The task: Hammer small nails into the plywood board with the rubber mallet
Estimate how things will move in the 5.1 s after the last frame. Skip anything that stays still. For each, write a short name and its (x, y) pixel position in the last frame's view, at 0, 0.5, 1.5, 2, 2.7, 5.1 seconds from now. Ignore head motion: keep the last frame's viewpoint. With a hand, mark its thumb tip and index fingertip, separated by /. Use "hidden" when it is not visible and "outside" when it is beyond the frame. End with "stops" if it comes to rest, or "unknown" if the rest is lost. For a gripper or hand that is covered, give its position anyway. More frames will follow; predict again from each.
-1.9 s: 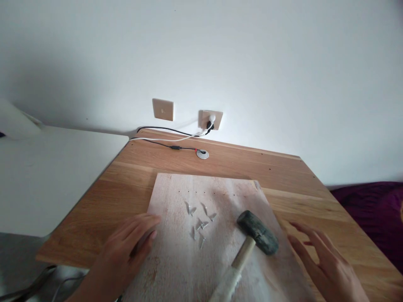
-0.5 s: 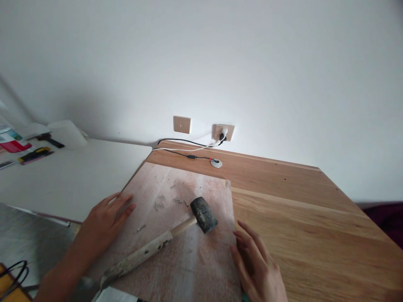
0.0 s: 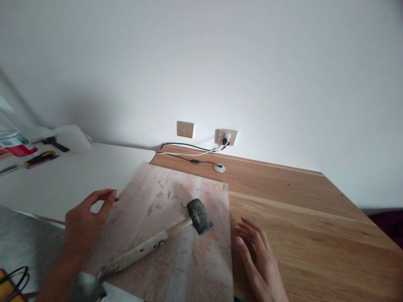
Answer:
pale plywood board: (171, 231) (171, 231) (171, 231) (171, 229) (211, 238) (232, 242)
left hand: (115, 193)/(113, 191) (107, 184)/(103, 184) (122, 191)/(120, 191) (127, 190)/(123, 191) (162, 211)/(157, 208) (247, 210)/(249, 214)
right hand: (240, 239)/(236, 228) (235, 238)/(234, 243) (247, 239)/(244, 229) (241, 241)/(237, 229) (286, 254)/(279, 238) unknown

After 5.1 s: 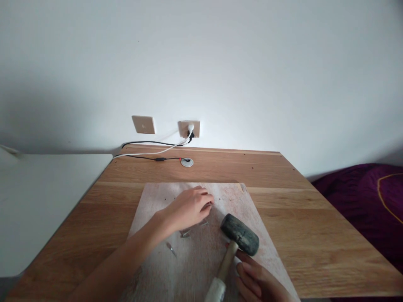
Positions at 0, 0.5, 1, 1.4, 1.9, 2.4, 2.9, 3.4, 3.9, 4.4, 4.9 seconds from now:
black rubber mallet with pale handle: hidden (253, 262) (258, 255) (262, 250) (262, 249) (267, 241) stops
left hand: (210, 205)/(213, 209) (210, 207)/(214, 210) (208, 208)/(214, 209) (210, 208)/(217, 210) (213, 212)/(215, 216) (215, 209)/(215, 214) (218, 206)/(222, 209) (233, 195)/(239, 197) (234, 196)/(239, 200) (235, 199)/(238, 200) (233, 201)/(239, 202)

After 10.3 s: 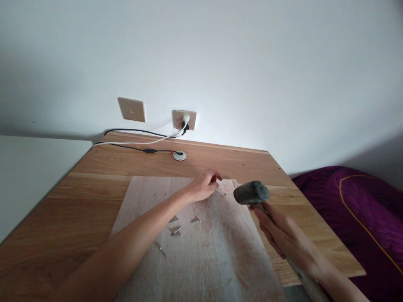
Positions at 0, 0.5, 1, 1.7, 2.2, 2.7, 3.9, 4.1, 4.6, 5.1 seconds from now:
black rubber mallet with pale handle: (268, 217) (264, 219) (257, 211) (256, 213) (255, 212) (260, 211) (257, 215) (265, 232) (257, 238) (258, 238)
left hand: (214, 183)/(221, 182) (223, 200)/(223, 195) (223, 197)/(225, 196) (222, 195)/(226, 197) (221, 196)/(225, 197) (221, 196)/(225, 196) (220, 196)/(225, 197) (222, 196)/(224, 197) (197, 205)/(196, 213) (192, 220)/(191, 224)
right hand: (254, 208)/(248, 215) (250, 208)/(245, 216) (243, 204)/(239, 206) (244, 206)/(240, 210) (242, 205)/(239, 210) (244, 202)/(241, 208) (244, 208)/(240, 213) (250, 220)/(243, 224) (246, 231)/(242, 235) (246, 231)/(240, 232)

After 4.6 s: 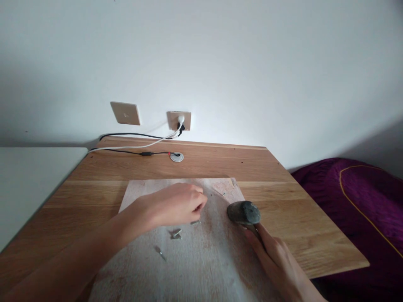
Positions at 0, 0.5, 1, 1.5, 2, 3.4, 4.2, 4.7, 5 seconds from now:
small silver nail: (195, 221) (201, 220) (206, 219) (210, 197) (207, 186) (207, 189) stops
left hand: (195, 207)/(194, 214) (191, 221)/(190, 226) (199, 219)/(198, 222) (205, 202)/(207, 202) (211, 189)/(216, 190) (214, 195)/(212, 195) (212, 194)/(214, 195) (207, 193)/(218, 196) (209, 195)/(218, 197)

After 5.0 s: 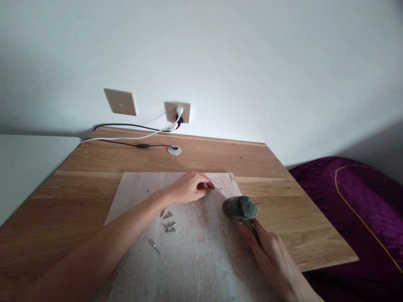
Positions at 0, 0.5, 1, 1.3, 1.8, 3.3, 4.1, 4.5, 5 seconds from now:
black rubber mallet with pale handle: (255, 232) (255, 232) (255, 231) (255, 231) (255, 232) (256, 232) (256, 231) (253, 208) (238, 206)
left hand: (206, 189)/(215, 191) (205, 188)/(216, 191) (212, 190)/(207, 191) (214, 192)/(208, 190) (209, 190)/(212, 189) (208, 189)/(213, 188) (207, 189)/(214, 184) (206, 188)/(214, 181) (205, 188)/(215, 178)
right hand: (241, 224)/(235, 220) (241, 224)/(235, 221) (242, 224)/(236, 222) (242, 224)/(235, 222) (242, 225)/(235, 222) (242, 225)/(235, 222) (242, 225)/(236, 225) (235, 200)/(232, 206) (226, 200)/(224, 202)

